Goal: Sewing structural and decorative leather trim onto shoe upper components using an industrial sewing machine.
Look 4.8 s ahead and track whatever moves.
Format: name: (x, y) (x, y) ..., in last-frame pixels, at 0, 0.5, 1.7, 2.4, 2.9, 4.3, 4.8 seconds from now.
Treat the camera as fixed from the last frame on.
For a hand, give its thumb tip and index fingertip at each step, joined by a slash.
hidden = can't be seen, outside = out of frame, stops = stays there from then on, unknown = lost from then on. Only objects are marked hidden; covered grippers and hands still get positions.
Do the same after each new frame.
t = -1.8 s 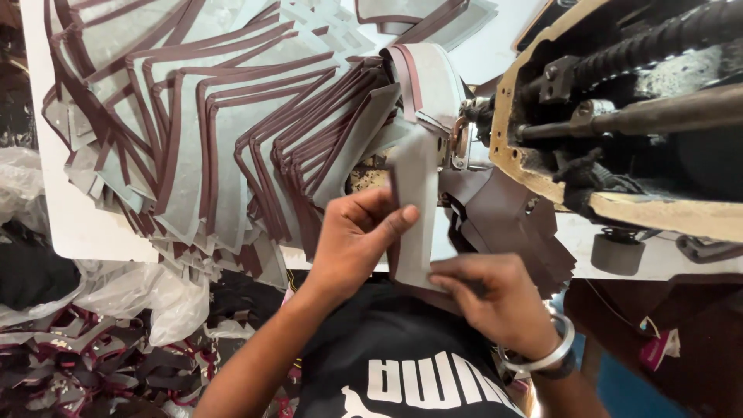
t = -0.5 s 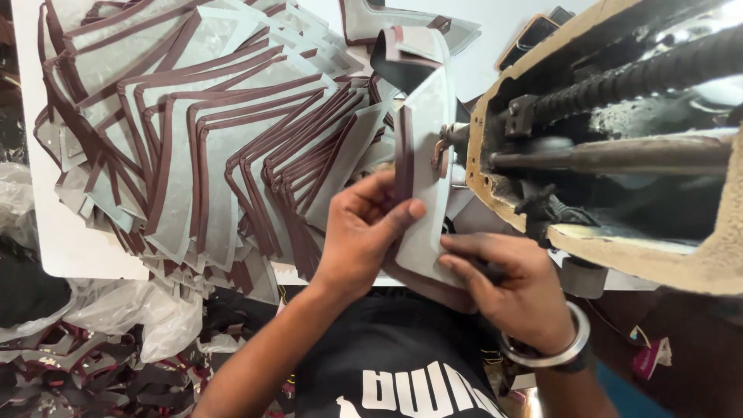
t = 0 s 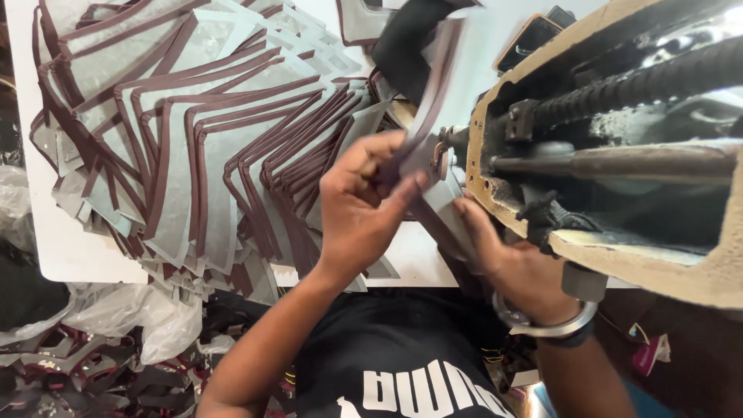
grey shoe upper piece with maroon trim: (423, 174) (435, 84) (404, 92) (404, 92) (404, 92) hidden hidden
grey shoe upper piece with maroon trim: hidden (338, 183) (293, 215) (395, 268) (406, 297) (428, 217) (428, 120)
dark brown leather piece: hidden hidden (417, 254) (388, 291) (416, 323) (442, 249) (404, 135)
left hand: (423, 180)/(410, 144) (407, 229)/(416, 200) (308, 214)/(285, 176) (382, 242)/(400, 236) (409, 243)/(415, 220) (424, 224)/(419, 199) (407, 218)/(416, 194)
right hand: (475, 217)/(472, 192) (425, 251)/(420, 248) (441, 269)/(446, 264) (412, 273)/(407, 259) (424, 323)/(424, 309) (462, 228)/(465, 209) (429, 257)/(435, 246)

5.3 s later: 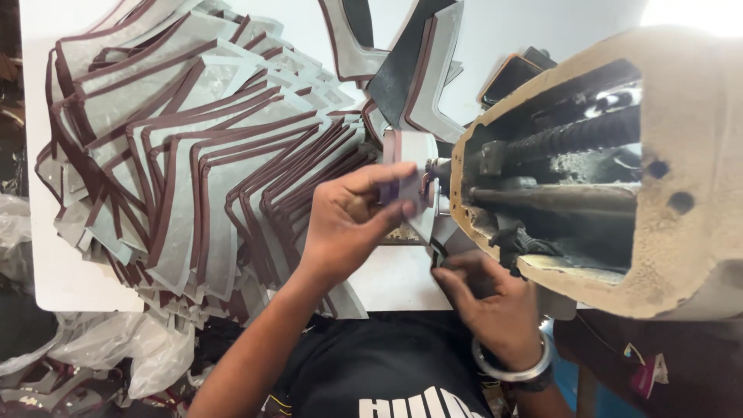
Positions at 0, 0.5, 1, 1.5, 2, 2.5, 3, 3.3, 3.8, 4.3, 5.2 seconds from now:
grey shoe upper piece with maroon trim: hidden (353, 187) (331, 259) (393, 306) (393, 340) (389, 320) (413, 253) (413, 205) (414, 119) (401, 63) (361, 102)
dark brown leather piece: hidden (483, 274) (397, 264) (395, 336) (373, 334) (363, 324) (411, 280) (426, 246) (382, 133) (370, 80) (340, 125)
left hand: (410, 207)/(412, 167) (371, 209)/(344, 179) (323, 247)/(321, 242) (383, 269)/(388, 253) (407, 264)/(409, 236) (407, 206)/(413, 179) (404, 231)/(407, 203) (408, 224)/(405, 203) (380, 242)/(392, 221) (404, 192)/(403, 154) (292, 211)/(282, 197)
right hand: (443, 272)/(455, 262) (510, 265)/(531, 259) (415, 280)/(414, 270) (419, 337)/(411, 321) (414, 366)/(409, 351) (409, 336)/(409, 317) (438, 268)/(436, 245) (457, 242)/(449, 211) (402, 271)/(403, 268) (439, 258)/(445, 251) (420, 285)/(420, 277)

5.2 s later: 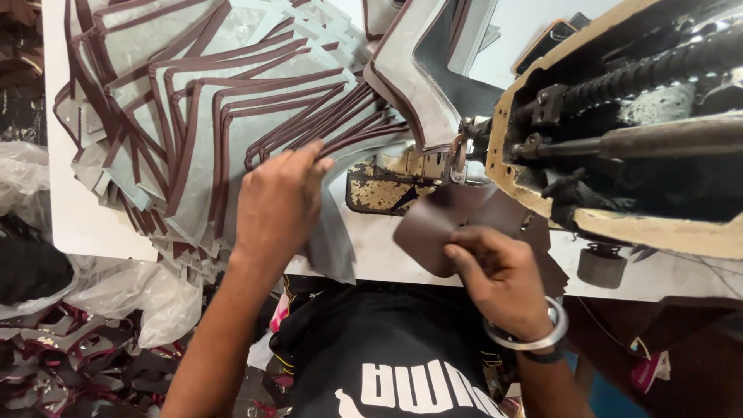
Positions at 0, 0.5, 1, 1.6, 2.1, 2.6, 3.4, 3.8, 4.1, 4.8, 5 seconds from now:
grey shoe upper piece with maroon trim: (323, 180) (385, 244) (429, 275) (414, 299) (441, 236) (452, 158) (455, 89) (435, 80) stops
dark brown leather piece: (432, 232) (418, 237) (418, 295) (387, 298) (442, 268) (464, 207) (426, 88) hidden hidden hidden hidden
grey shoe upper piece with maroon trim: hidden hidden hidden hidden hidden hidden hidden hidden (363, 148) (418, 249) (421, 275)
dark brown leather piece: hidden hidden hidden hidden hidden hidden hidden (499, 238) (501, 238) (422, 284) (423, 301)
left hand: (330, 167)/(320, 152) (378, 213)/(381, 207) (427, 230)/(435, 221) (450, 186)/(456, 165) (451, 174)/(453, 147) (452, 173)/(445, 153) (448, 177)/(456, 134) (455, 119)/(448, 75) (382, 184)/(366, 174) (411, 224)/(427, 218) (422, 222)/(429, 209)
right hand: (452, 252)/(451, 245) (436, 244)/(433, 232) (445, 301)/(441, 289) (433, 319)/(431, 307) (469, 251)/(463, 234) (484, 199)/(495, 170) (463, 224)/(455, 217) (514, 247)/(525, 242) (537, 237)/(547, 239) (438, 263)/(434, 251) (440, 295)/(436, 285)

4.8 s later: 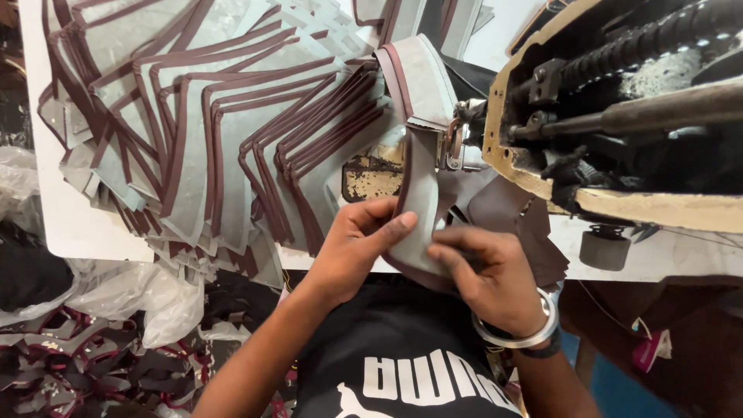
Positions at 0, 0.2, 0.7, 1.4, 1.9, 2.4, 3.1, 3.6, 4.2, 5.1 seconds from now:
grey shoe upper piece with maroon trim: (414, 242) (418, 268) (408, 295) (434, 225) (444, 145) (461, 53) (450, 82) stops
dark brown leather piece: (420, 276) (422, 293) (387, 291) (436, 251) (456, 199) (428, 75) (426, 53) hidden hidden hidden
grey shoe upper piece with maroon trim: hidden hidden hidden hidden hidden hidden hidden (326, 178) (411, 259) (404, 296)
dark brown leather piece: hidden hidden hidden hidden hidden hidden (492, 227) (467, 236) (423, 292) (385, 287)
left hand: (407, 216)/(423, 209) (418, 214)/(425, 201) (442, 201)/(445, 177) (437, 189)/(438, 159) (448, 153)/(436, 112) (418, 196)/(433, 177) (442, 125)/(429, 91) (323, 171)/(315, 155) (405, 224)/(412, 207) (450, 170)/(454, 149)
right hand: (436, 254)/(431, 243) (439, 287)/(435, 276) (427, 316)/(424, 305) (462, 239)/(460, 218) (495, 201)/(487, 174) (438, 218)/(432, 217) (517, 233)/(534, 233) (491, 254)/(494, 239) (437, 269)/(435, 260) (426, 309)/(428, 296)

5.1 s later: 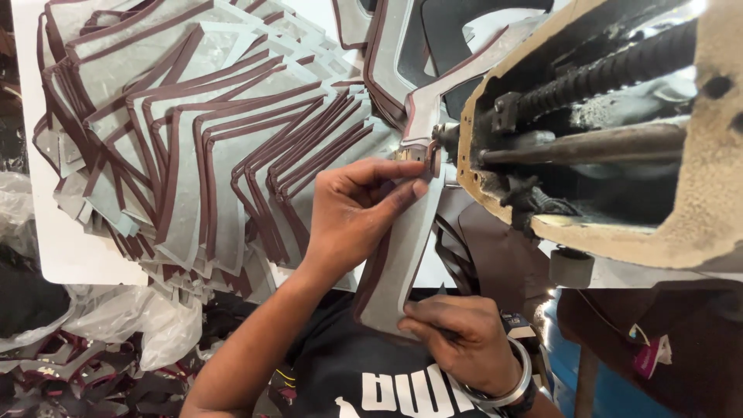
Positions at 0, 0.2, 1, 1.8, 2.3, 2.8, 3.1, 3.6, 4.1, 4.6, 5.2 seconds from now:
grey shoe upper piece with maroon trim: (385, 311) (397, 284) (414, 158) (412, 95) (386, 101) (386, 101) (386, 101) (386, 101) (386, 101) (386, 101) hidden
dark brown leather piece: (362, 304) (371, 284) (428, 213) (385, 100) hidden hidden hidden hidden hidden hidden hidden
grey shoe upper piece with maroon trim: hidden hidden hidden hidden hidden (300, 200) (308, 224) (381, 286) (384, 325) (387, 292) (416, 199)
dark brown leather piece: hidden hidden hidden hidden (475, 235) (435, 256) (398, 252) (392, 312) (367, 313) (364, 296) (431, 236)
left hand: (419, 187)/(422, 167) (413, 177)/(408, 132) (412, 168)/(407, 141) (410, 179)/(413, 135) (392, 148)/(368, 100) (304, 204)/(284, 190) (314, 210)/(304, 196) (374, 237)/(383, 224) (406, 230)/(410, 205) (406, 170)/(408, 134) (408, 210)/(407, 192)
right hand: (406, 324)/(407, 311) (421, 295)/(417, 282) (451, 207)/(457, 185) (432, 234)/(430, 230) (504, 236)/(524, 235) (457, 265)/(454, 241) (419, 261)/(418, 253) (412, 303)/(406, 290) (411, 340)/(407, 327) (418, 301)/(412, 286) (450, 219)/(448, 197)

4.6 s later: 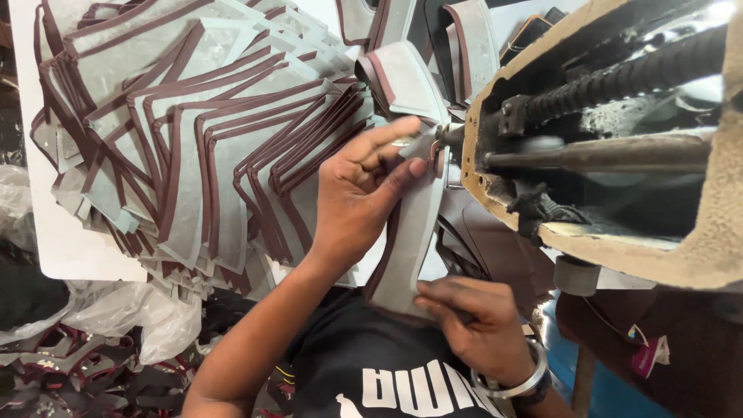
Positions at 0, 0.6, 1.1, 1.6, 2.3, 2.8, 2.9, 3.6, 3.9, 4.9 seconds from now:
grey shoe upper piece with maroon trim: (397, 293) (427, 199) (436, 103) (422, 39) (397, 69) (397, 69) (397, 69) (397, 69) (397, 69) hidden
dark brown leather piece: (374, 296) (441, 236) (407, 114) (394, 66) hidden hidden hidden hidden hidden hidden
grey shoe upper piece with maroon trim: hidden hidden hidden hidden (309, 189) (370, 255) (394, 267) (400, 330) (392, 317) (418, 165)
dark brown leather piece: hidden hidden hidden hidden (490, 246) (404, 252) (392, 298) (381, 318) (367, 308) (435, 217)
left hand: (419, 170)/(421, 133) (419, 210)/(417, 192) (402, 206)/(407, 173) (416, 184)/(419, 144) (327, 198)/(297, 176) (353, 234)/(363, 228) (378, 249)/(390, 239) (416, 235)/(424, 217) (417, 197)/(427, 176) (420, 183)/(414, 156)
right hand: (426, 302)/(420, 286) (460, 220)/(459, 198) (424, 240)/(431, 231) (449, 232)/(450, 231) (532, 247)/(544, 242) (412, 262)/(408, 248) (416, 279)/(411, 268) (421, 345)/(419, 330) (415, 328)/(413, 313) (461, 207)/(467, 175)

